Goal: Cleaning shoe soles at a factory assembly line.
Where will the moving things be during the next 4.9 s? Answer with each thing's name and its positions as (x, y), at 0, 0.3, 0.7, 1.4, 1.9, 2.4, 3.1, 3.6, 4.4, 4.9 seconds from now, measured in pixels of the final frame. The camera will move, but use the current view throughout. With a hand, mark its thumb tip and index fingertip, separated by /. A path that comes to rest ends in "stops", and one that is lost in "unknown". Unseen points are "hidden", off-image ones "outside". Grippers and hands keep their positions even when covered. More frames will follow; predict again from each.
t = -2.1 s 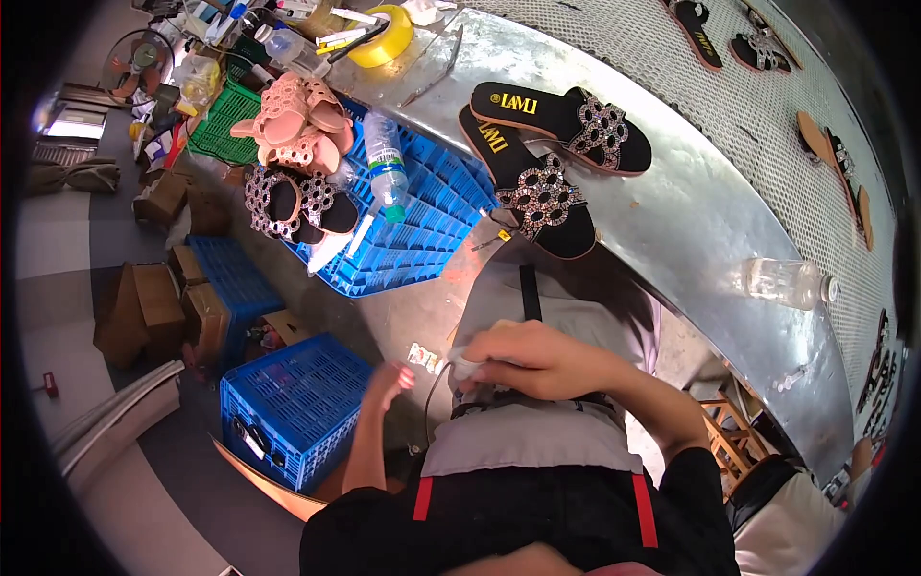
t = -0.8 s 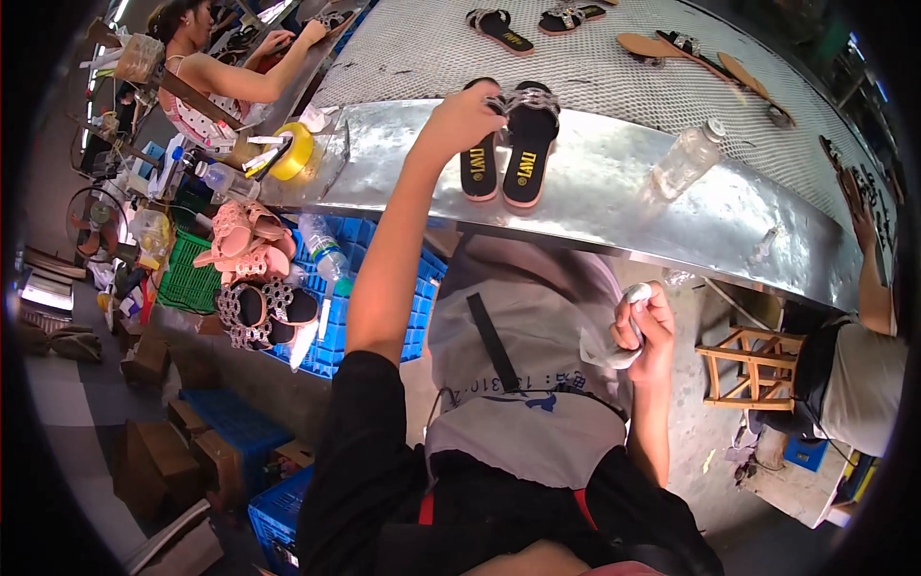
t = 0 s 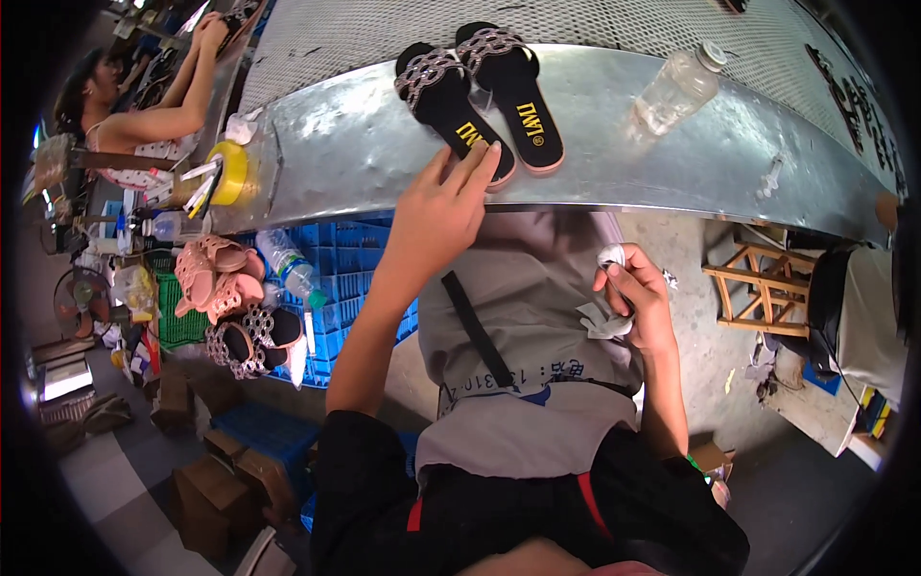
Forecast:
black jeweled sandal: (452, 115) (459, 116) (453, 129) (459, 158) (458, 160) (449, 164) (451, 167) (470, 159) (468, 164) (475, 159)
black jeweled sandal: (514, 95) (514, 95) (506, 92) (475, 111) (478, 115) (472, 113) (484, 119) stops
white cleaning cloth: (609, 294) (617, 282) (642, 251) (711, 79) (755, 181) (806, 185) (745, 222) (576, 189) (569, 159) (597, 201)
clear plastic solvent bottle: (678, 91) (678, 91) (678, 91) (677, 89) (758, 108) (783, 115) (756, 111) stops
left hand: (475, 193)/(496, 148) (443, 151)/(504, 115) (451, 167)/(538, 114) (532, 186)/(524, 111) (539, 188)/(528, 116) (545, 185)/(530, 115) (543, 194)/(540, 136) (534, 194)/(544, 138) stops
right hand: (611, 267)/(604, 265) (616, 259)/(614, 252) (629, 240)/(630, 219) (686, 67)/(714, 50) (793, 131)/(788, 142) (799, 85)/(827, 95) (759, 167)/(754, 149) (580, 241)/(569, 192) (566, 211)/(563, 168) (604, 259)/(590, 204)

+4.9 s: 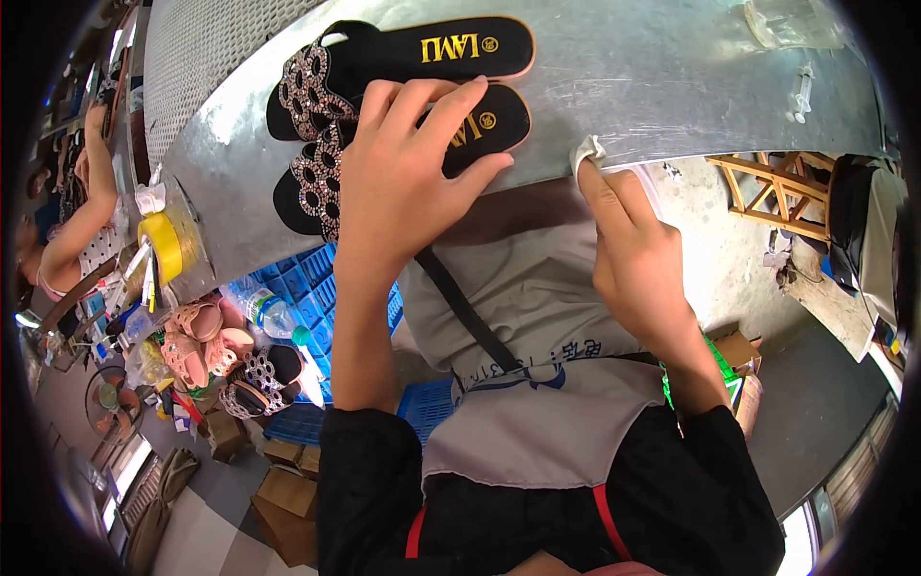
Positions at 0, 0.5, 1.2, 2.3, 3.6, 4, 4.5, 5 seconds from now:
black jeweled sandal: (399, 158) (516, 183) (519, 180) (504, 194) (496, 169) stops
white cleaning cloth: (587, 153) (669, 133) (638, 114) (647, 107) (663, 208) (828, 98) (860, 133) (738, 274)
clear plastic solvent bottle: (792, 23) (792, 23) (792, 23) (792, 23) (792, 23) (792, 23) (827, 58) (735, 249)
left hand: (496, 160)/(487, 83) (605, 176)/(581, 109) (609, 166)/(582, 91) (613, 173)/(590, 99) (646, 220)/(639, 214) (723, 176)/(743, 148) unknown
right hand: (607, 227)/(579, 163) (671, 191)/(663, 141) (648, 191)/(627, 131) (668, 184)/(638, 122) (661, 213)/(653, 189) (817, 101)/(821, 86) unknown

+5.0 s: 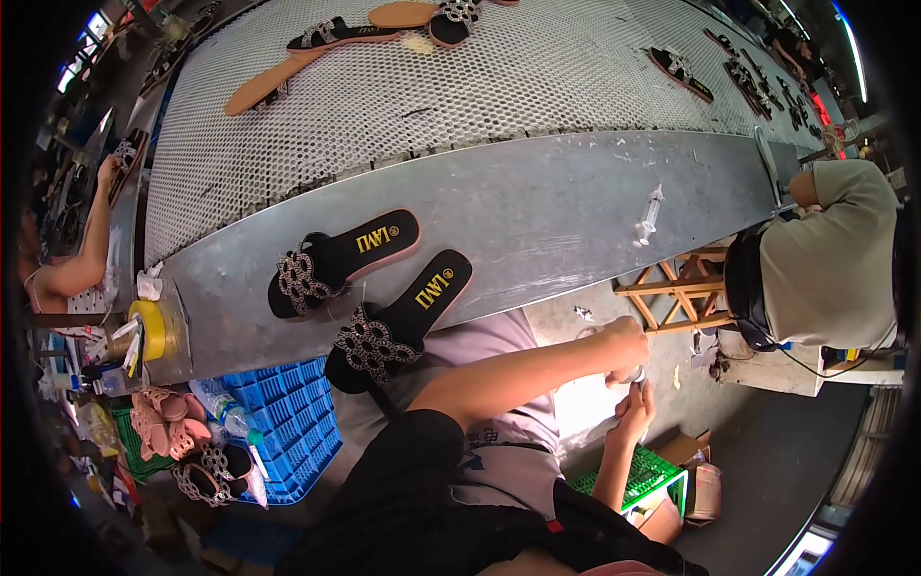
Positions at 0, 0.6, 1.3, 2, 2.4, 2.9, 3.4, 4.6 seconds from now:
black jeweled sandal: (399, 324) (399, 324) (399, 324) (395, 317) (400, 321) (401, 317) (403, 317) (417, 317)
white cleaning cloth: (636, 380) (718, 248) (668, 205) (661, 180) (680, 230) (504, 279) (477, 259) (486, 262)
clear plastic solvent bottle: (625, 360) (686, 246) (621, 219) (612, 206) (616, 215) stops
left hand: (603, 381)/(613, 364) (671, 278)/(676, 203) (589, 334)/(576, 268) (457, 309)/(449, 258) (458, 311)/(452, 260) (460, 308)/(443, 240) (450, 316)/(446, 261) (449, 309)/(450, 264)
right hand: (635, 385)/(633, 377) (718, 273)/(723, 246) (679, 223)/(671, 200) (679, 204)/(667, 179) (688, 250)/(678, 230) (518, 312)/(499, 278) (497, 309)/(477, 271) (490, 306)/(486, 271)

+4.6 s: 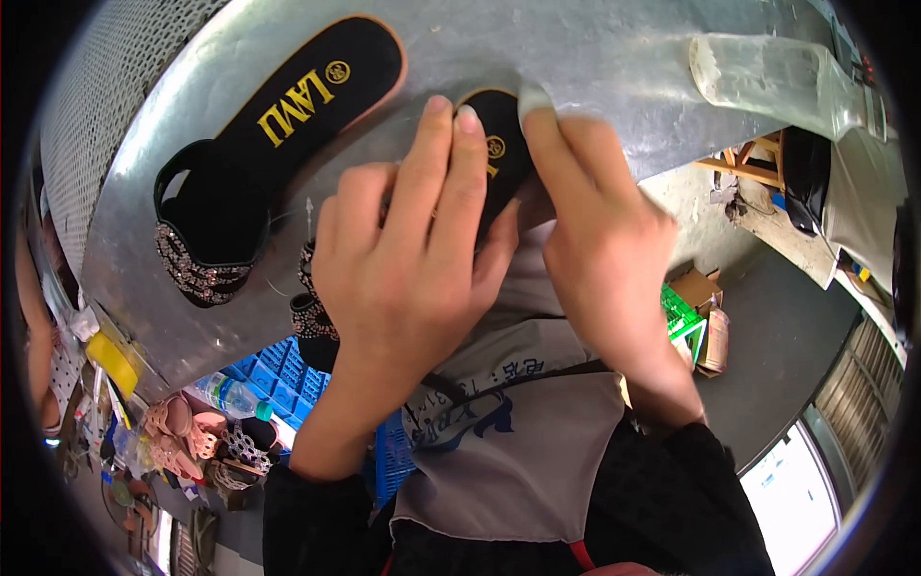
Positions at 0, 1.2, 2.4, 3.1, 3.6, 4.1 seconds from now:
black jeweled sandal: (417, 230) (403, 229) (391, 230) (378, 220) stops
white cleaning cloth: (534, 101) (540, 105) (509, 64) (624, 273) (564, 303) (570, 304)
left hand: (470, 194)/(466, 116) (482, 187)/(467, 112) (480, 179)/(473, 104) (581, 253)/(614, 213) (532, 301)/(533, 295) (559, 278)/(550, 252)
right hand: (546, 181)/(539, 121) (541, 173)/(532, 124) (551, 156)/(523, 101) (639, 256)/(602, 233) (568, 313)/(578, 301) (580, 310)/(584, 293)

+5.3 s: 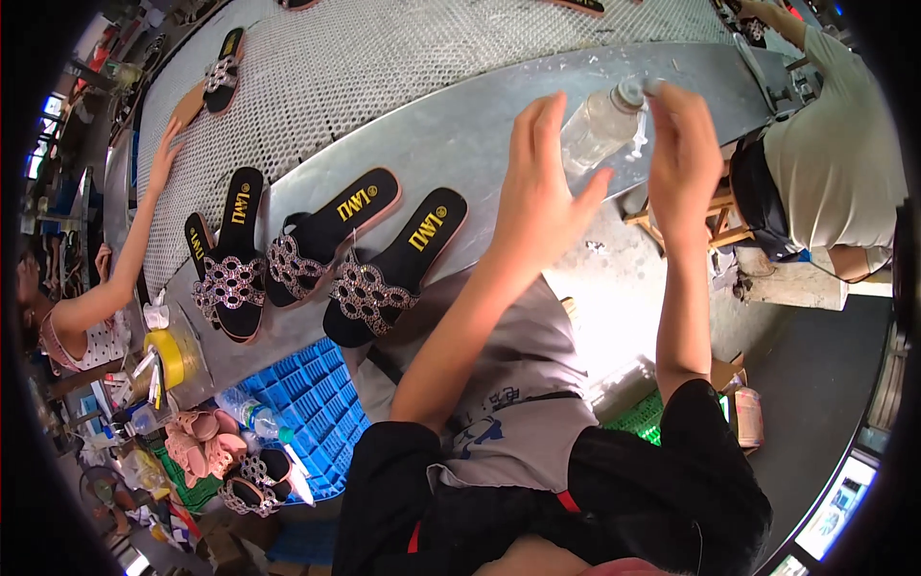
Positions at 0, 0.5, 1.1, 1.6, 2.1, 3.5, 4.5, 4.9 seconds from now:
white cleaning cloth: (653, 92) (703, 205) (644, 294) (682, 273) (631, 311) (480, 208) (531, 217) (511, 204)
clear plastic solvent bottle: (600, 125) (656, 219) (625, 266) (661, 191) (583, 105) (576, 127) stops
left hand: (599, 165)/(566, 101) (641, 257)/(627, 198) (612, 294)/(604, 253) (655, 230)/(641, 164) (601, 146)/(555, 88) (449, 254)/(431, 213) (433, 281)/(428, 236) (439, 276)/(461, 242)
right hand: (662, 113)/(658, 93) (700, 219)/(697, 201) (660, 267)/(658, 253) (692, 254)/(690, 239) (630, 301)/(627, 290) (504, 246)/(475, 201) (551, 247)/(517, 219) (537, 217)/(504, 197)

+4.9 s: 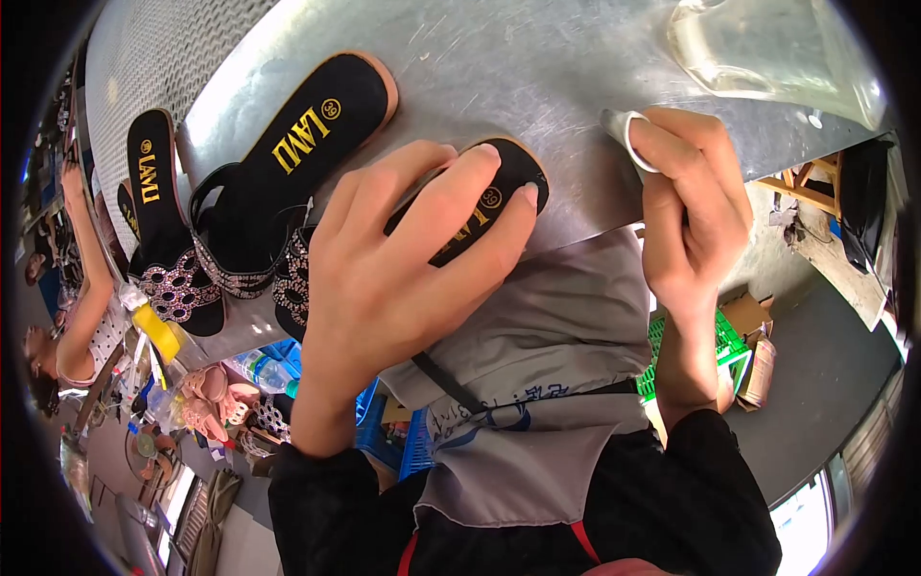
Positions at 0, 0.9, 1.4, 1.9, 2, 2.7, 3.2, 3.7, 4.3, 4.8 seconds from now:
white cleaning cloth: (626, 135) (614, 153) (606, 151) (582, 165) (582, 160) (582, 150) (587, 161) (591, 148) (592, 158) (587, 143)
left hand: (476, 238)/(523, 202) (508, 237)/(503, 162) (521, 229)/(507, 174) (515, 226)/(510, 176) (516, 227)/(514, 176) (508, 227)/(515, 167) (507, 225)/(514, 165) (509, 223)/(516, 161) (513, 217)/(520, 160) (513, 212)/(516, 153)
right hand: (664, 167)/(621, 127) (579, 193)/(600, 129) (575, 180)/(593, 128) (592, 182)/(585, 161) (588, 176)/(582, 155) (582, 169)/(574, 145) (579, 176)/(570, 147) (583, 161)/(577, 136) (582, 169)/(583, 143) (571, 158)/(575, 135)

